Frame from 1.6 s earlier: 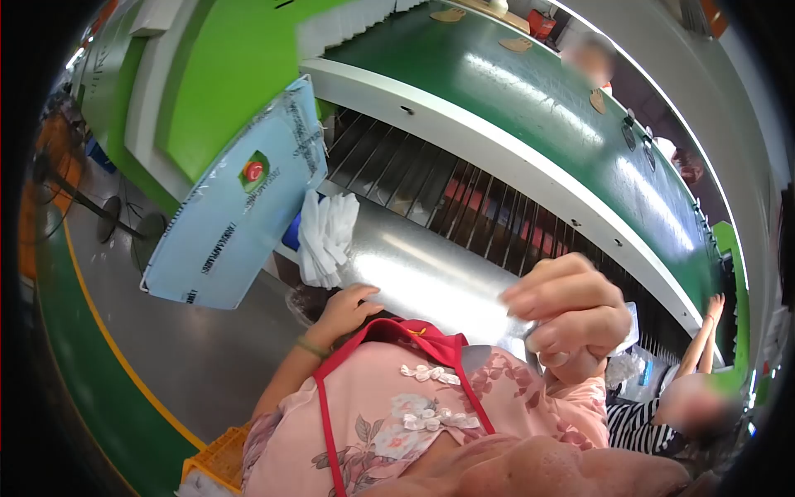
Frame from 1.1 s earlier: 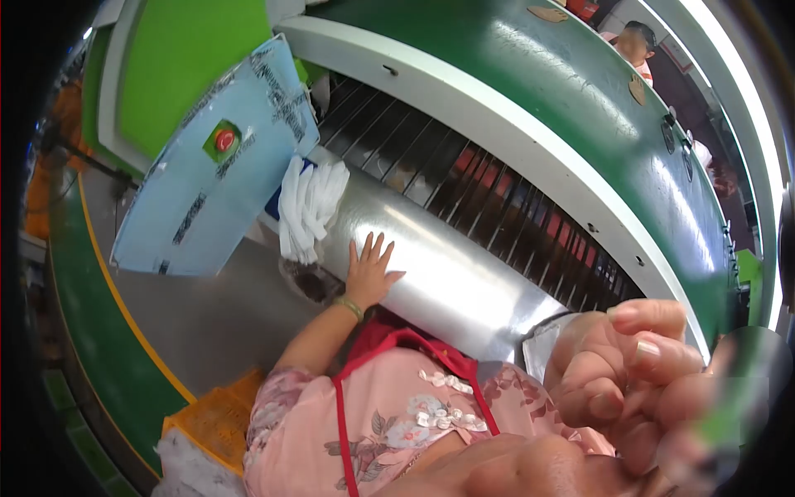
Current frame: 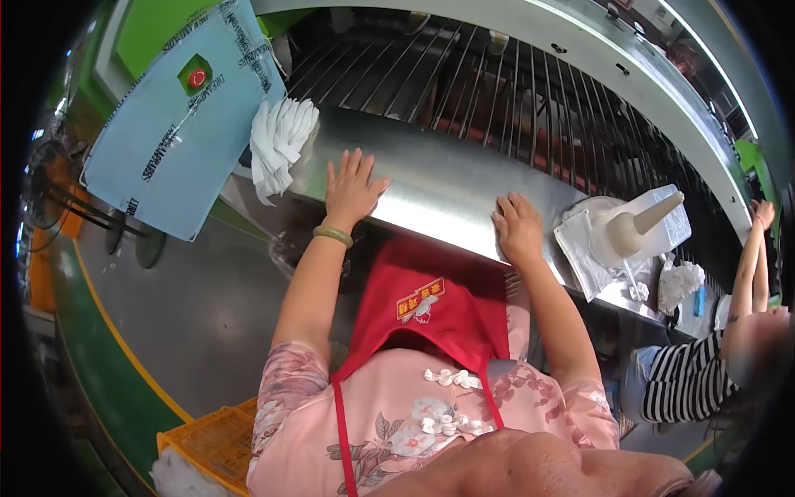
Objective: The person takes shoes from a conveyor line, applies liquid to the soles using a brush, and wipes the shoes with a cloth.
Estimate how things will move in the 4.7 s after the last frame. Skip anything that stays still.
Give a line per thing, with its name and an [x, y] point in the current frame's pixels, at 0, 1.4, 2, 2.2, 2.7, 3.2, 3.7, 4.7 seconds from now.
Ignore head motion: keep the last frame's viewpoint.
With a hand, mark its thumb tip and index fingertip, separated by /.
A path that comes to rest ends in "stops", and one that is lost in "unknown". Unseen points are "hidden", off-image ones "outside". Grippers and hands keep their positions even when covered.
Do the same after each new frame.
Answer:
left hand: [384, 179]/[367, 156] [433, 160]/[408, 136] stops
right hand: [498, 217]/[502, 200] [497, 194]/[507, 185] [497, 193]/[511, 182] [498, 193]/[517, 182] [500, 197]/[515, 185] [503, 198]/[510, 189] stops

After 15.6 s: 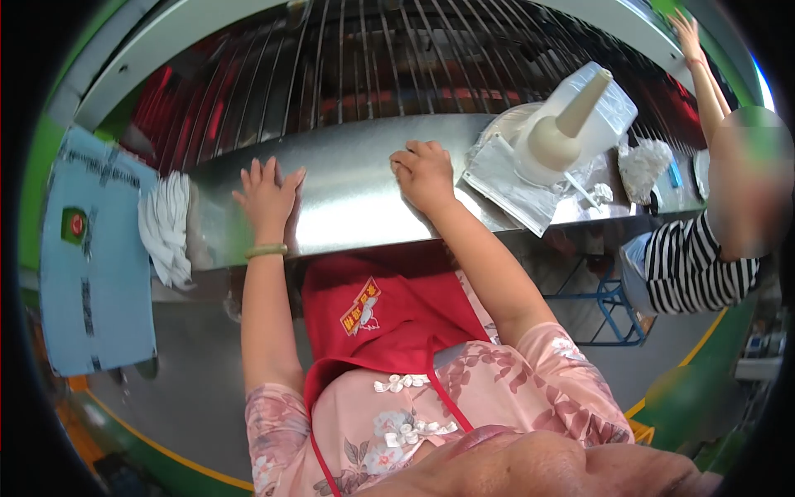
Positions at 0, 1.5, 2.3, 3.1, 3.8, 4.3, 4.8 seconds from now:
right hand: [396, 167]/[393, 160] [391, 166]/[387, 159] [394, 166]/[390, 159] [394, 166]/[390, 159] [377, 180]/[379, 154] [383, 178]/[383, 155] [370, 192]/[379, 149]

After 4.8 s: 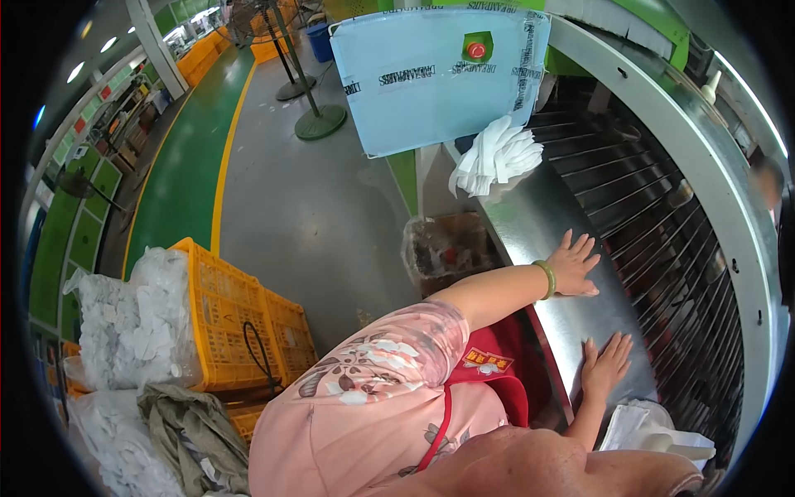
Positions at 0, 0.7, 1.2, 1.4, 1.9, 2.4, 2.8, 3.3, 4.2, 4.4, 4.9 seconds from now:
left hand: [594, 290]/[596, 255] [583, 339]/[589, 291] [598, 310]/[609, 280] [604, 298]/[613, 271] [608, 278]/[610, 247] [599, 282]/[602, 252] [597, 278]/[600, 250] unknown
right hand: [591, 342]/[621, 334] [616, 296]/[639, 293] [600, 323]/[629, 322] [583, 345]/[615, 340] unknown

